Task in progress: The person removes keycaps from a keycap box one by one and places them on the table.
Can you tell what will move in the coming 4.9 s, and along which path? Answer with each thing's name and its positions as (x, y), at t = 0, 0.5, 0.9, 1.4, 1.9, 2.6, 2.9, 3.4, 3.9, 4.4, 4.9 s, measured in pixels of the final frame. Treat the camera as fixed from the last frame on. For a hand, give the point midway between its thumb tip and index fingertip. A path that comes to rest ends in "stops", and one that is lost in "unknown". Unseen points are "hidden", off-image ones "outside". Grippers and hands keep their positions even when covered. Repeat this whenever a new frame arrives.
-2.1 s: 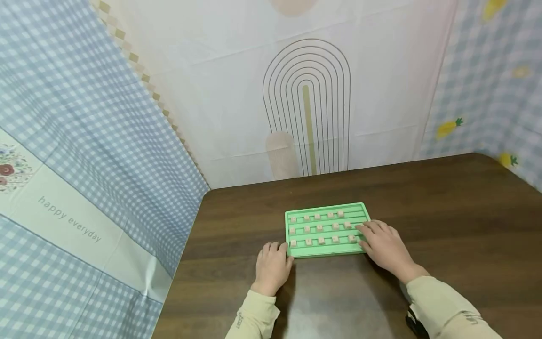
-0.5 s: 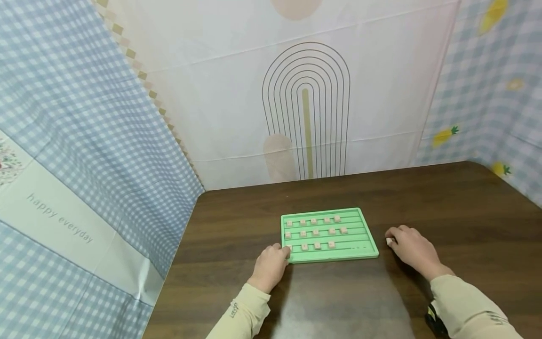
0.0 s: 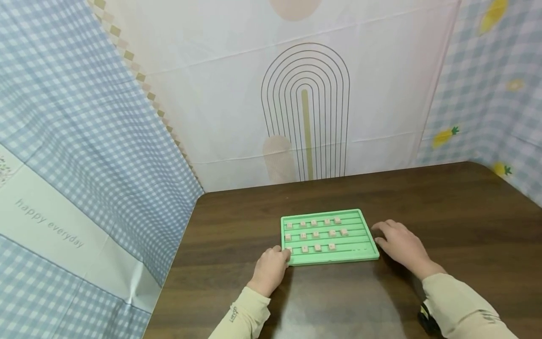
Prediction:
pale pink keycap: (332, 247) (332, 247) (332, 247) (350, 238) (404, 243) stops
pale pink keycap: (318, 248) (318, 248) (318, 248) (318, 248) (318, 248) (318, 248) (318, 248) (317, 248) (321, 240) (395, 228) (418, 244)
right hand: (375, 235) (332, 246) (331, 247) (350, 237) (402, 243) (390, 235) (345, 236) (317, 247) (323, 238) (394, 228) (419, 246)

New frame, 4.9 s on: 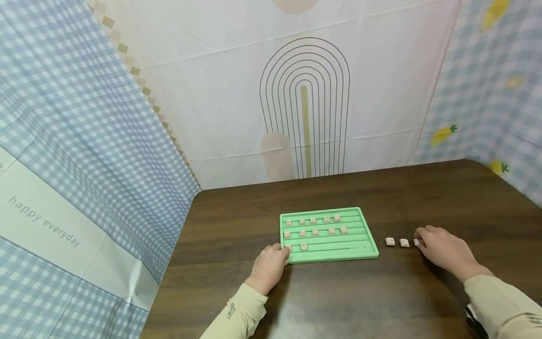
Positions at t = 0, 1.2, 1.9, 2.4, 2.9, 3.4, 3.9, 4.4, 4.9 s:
pale pink keycap: (304, 247) (301, 248) (304, 246) (384, 228) (433, 241) stops
pale pink keycap: (289, 248) (289, 248) (289, 248) (289, 248) (289, 248) (289, 248) (289, 248) (289, 248) (301, 239)
right hand: (418, 244) (302, 247) (307, 244) (385, 227) (432, 243) (430, 240) (359, 230) (292, 247) (289, 246)

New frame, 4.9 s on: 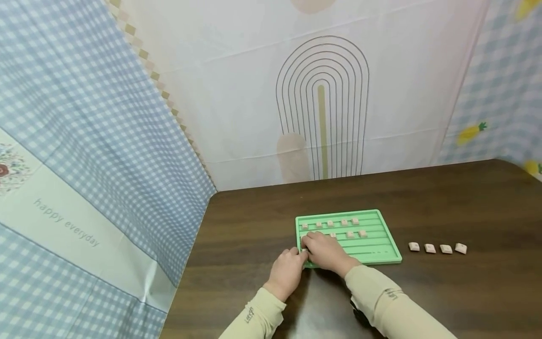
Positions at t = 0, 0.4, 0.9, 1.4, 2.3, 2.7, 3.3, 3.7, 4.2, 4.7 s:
pale pink keycap: (318, 242) (330, 234) (457, 228) (477, 249) stops
pale pink keycap: (362, 234) (362, 234) (362, 234) (362, 234) (362, 233) (362, 232) (392, 223) (420, 258) (419, 266) (420, 267)
right hand: (305, 249) (330, 235) (450, 227) (477, 248) (362, 232) (359, 232) (390, 223) (417, 257) (416, 268) (407, 244)

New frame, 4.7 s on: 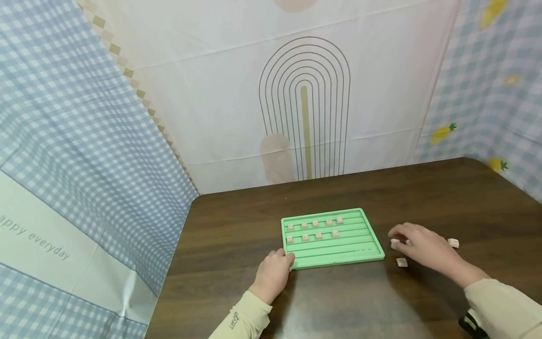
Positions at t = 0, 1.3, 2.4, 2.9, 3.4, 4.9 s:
pale pink keycap: (335, 234) (335, 235) (415, 256) (417, 260) hidden (417, 260)
pale pink keycap: (318, 235) (318, 235) (318, 235) (318, 235) (318, 235) (375, 228)
right hand: (390, 241) (333, 234) (412, 255) (413, 255) (360, 231) (374, 229)

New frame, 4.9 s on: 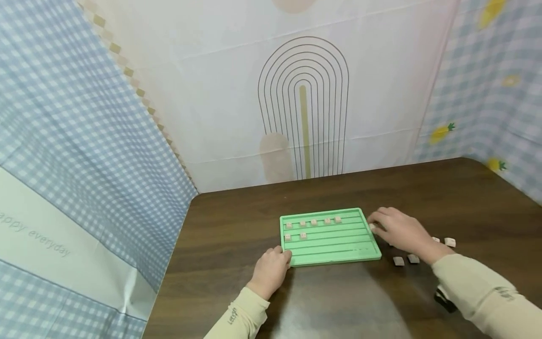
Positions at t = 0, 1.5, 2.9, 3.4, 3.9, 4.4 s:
pale pink keycap: (373, 227) (430, 260) stops
pale pink keycap: (303, 235) (303, 235) (342, 231) (430, 247) (442, 261) (443, 262)
right hand: (371, 228) (337, 238) (340, 231) (426, 245) (438, 262) (424, 245)

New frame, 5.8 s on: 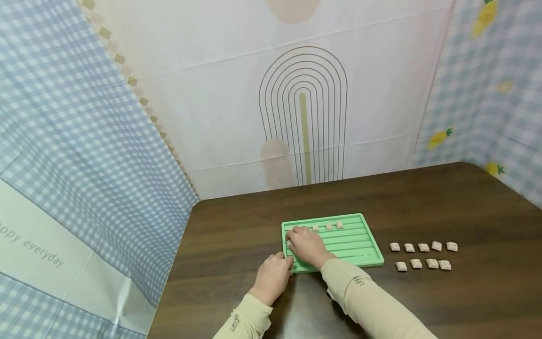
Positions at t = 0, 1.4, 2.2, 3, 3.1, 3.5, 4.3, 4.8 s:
pale pink keycap: (290, 243) (461, 262) (460, 266) (460, 266) (460, 266) (460, 266) hidden hidden
pale pink keycap: (340, 225) (340, 225) (340, 225) (339, 224) (339, 224) (341, 221) (393, 233) (393, 235)
right hand: (290, 241) (458, 264) (423, 240) (338, 224) (338, 224) (341, 222) (391, 234) (390, 231)

